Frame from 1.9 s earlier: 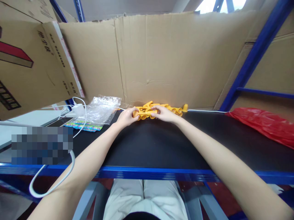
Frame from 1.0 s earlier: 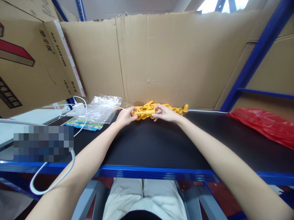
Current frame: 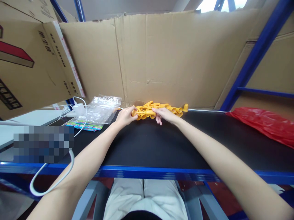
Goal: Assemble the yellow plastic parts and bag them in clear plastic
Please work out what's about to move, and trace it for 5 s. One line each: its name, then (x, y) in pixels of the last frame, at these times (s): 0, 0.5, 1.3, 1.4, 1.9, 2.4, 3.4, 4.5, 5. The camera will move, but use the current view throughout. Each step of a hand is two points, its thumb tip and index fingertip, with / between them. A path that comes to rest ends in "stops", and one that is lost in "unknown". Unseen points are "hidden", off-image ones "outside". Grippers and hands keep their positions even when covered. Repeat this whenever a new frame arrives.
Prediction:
yellow plastic T-handled launcher: (145, 112) (144, 112) (146, 113) (147, 113) (147, 113) (147, 113) (147, 112) (146, 103) (144, 106)
left hand: (136, 115)/(136, 111) (136, 115)/(136, 111) (138, 115)/(138, 110) (138, 115)/(139, 111) (139, 116)/(139, 112) (139, 115)/(139, 111) (139, 115)/(140, 110) (123, 116)/(122, 114) (121, 116)/(117, 114)
right hand: (152, 108)/(155, 118) (151, 113)/(151, 110) (151, 117)/(152, 116) (150, 117)/(152, 118) (150, 117)/(151, 117) (150, 115)/(153, 119) (149, 115)/(152, 118) (151, 110)/(150, 104) (146, 111)/(142, 110)

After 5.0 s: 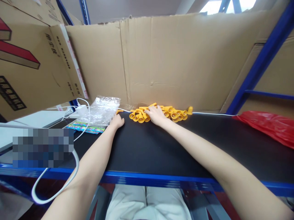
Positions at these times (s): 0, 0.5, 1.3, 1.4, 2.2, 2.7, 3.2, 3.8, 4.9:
yellow plastic tube sleeve: (190, 110) (190, 110) (190, 110) (190, 110) (191, 108) (191, 110) (193, 112) (194, 113) (156, 121)
yellow plastic T-shaped plunger: (119, 111) (119, 111) (120, 111) (121, 113) (124, 115) (127, 115) (132, 115) (136, 118) (143, 120)
small metal spring: hidden hidden hidden hidden hidden hidden (139, 124) (144, 121) (146, 121)
left hand: (123, 118)/(120, 116) (123, 119)/(117, 118) (125, 119)/(122, 118) (127, 119)/(125, 119) (133, 116)/(133, 117) (127, 123)/(128, 118) (133, 124)/(134, 122) (136, 123)/(137, 122) (141, 122)/(144, 122)
right hand: (150, 114)/(145, 112) (160, 117)/(155, 112) (161, 124)/(156, 122) (161, 125)/(156, 122) (191, 104)/(188, 101) (184, 113)/(186, 113) (186, 115)/(187, 114) (191, 117)/(190, 117) (158, 123)/(155, 121)

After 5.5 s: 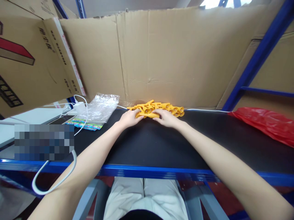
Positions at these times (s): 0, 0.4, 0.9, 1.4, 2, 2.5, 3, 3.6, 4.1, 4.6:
right hand: (154, 118)/(151, 114) (154, 117)/(151, 113) (153, 115)/(153, 117) (155, 113)/(156, 111) (155, 115)/(156, 110) (154, 109)/(156, 115) (153, 115)/(151, 110) (153, 112)/(154, 115) (152, 118)/(152, 115) (152, 116)/(151, 112)

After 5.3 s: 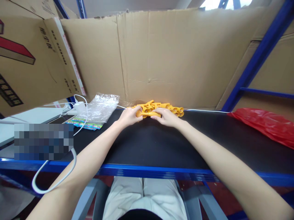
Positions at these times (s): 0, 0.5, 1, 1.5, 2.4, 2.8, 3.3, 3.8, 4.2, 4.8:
yellow plastic tube sleeve: (155, 114) (152, 114) (148, 100) (139, 108) hidden hidden hidden hidden hidden hidden
yellow plastic T-shaped plunger: (142, 114) (140, 112) (139, 95) (134, 105) stops
clear plastic bag with colorful header: (97, 111) (97, 111) (97, 111) (97, 111) (97, 111) (97, 111) (97, 111) (98, 111) (107, 99) (133, 111)
left hand: (142, 117)/(141, 112) (139, 115)/(140, 109) (131, 112)/(129, 104) (129, 114)/(128, 109) (117, 102)/(110, 95) (88, 110)/(72, 109) (105, 100)/(93, 89) (111, 115)/(110, 107) (113, 105)/(115, 96) (129, 123)/(137, 123)
right hand: (151, 117)/(150, 114) (153, 118)/(149, 110) (145, 104)/(146, 99) (135, 111)/(137, 108) (169, 117)/(169, 105) stops

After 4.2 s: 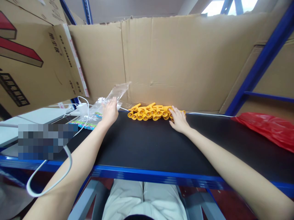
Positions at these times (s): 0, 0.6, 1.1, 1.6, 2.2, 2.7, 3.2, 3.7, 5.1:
clear plastic bag with colorful header: (109, 101) (135, 113) (135, 111) (136, 116) (136, 117) (135, 120) (135, 122) (133, 122) (132, 127)
yellow plastic T-handled launcher: hidden hidden hidden (171, 112) (173, 111) (174, 102) (172, 101) (165, 101) (149, 121)
left hand: (115, 106)/(118, 98) (131, 125)/(138, 125) (133, 124)/(141, 120) (131, 124)/(136, 122) (135, 123)/(136, 124) (135, 125)/(132, 126) (148, 121)/(139, 127) (143, 125)/(139, 129) (145, 120)/(142, 124)
right hand: (171, 121)/(169, 109) (171, 121)/(169, 109) (170, 119)/(169, 109) (168, 116)/(168, 106) (169, 116)/(170, 112) (179, 110)/(179, 104) (179, 109)/(183, 102) (174, 109)/(177, 101) (149, 127)/(146, 121)

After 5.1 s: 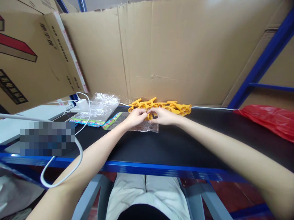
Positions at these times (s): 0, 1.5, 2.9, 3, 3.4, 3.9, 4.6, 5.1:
clear plastic bag with colorful header: (133, 122) (134, 112) (139, 118) (139, 118) (142, 116) (141, 117) stops
yellow plastic T-handled launcher: (150, 116) (129, 111) (131, 122) (131, 123) (134, 122) (134, 123) (132, 123) (131, 123)
yellow plastic T-handled launcher: hidden hidden hidden hidden (161, 103) (161, 105) (160, 99) (161, 111)
right hand: (150, 122)/(147, 116) (139, 116)/(135, 108) (137, 123)/(133, 121) (138, 123)/(134, 121) (158, 100)/(155, 100) (159, 107)/(158, 104) (166, 102)/(166, 97) (167, 112)/(169, 106)

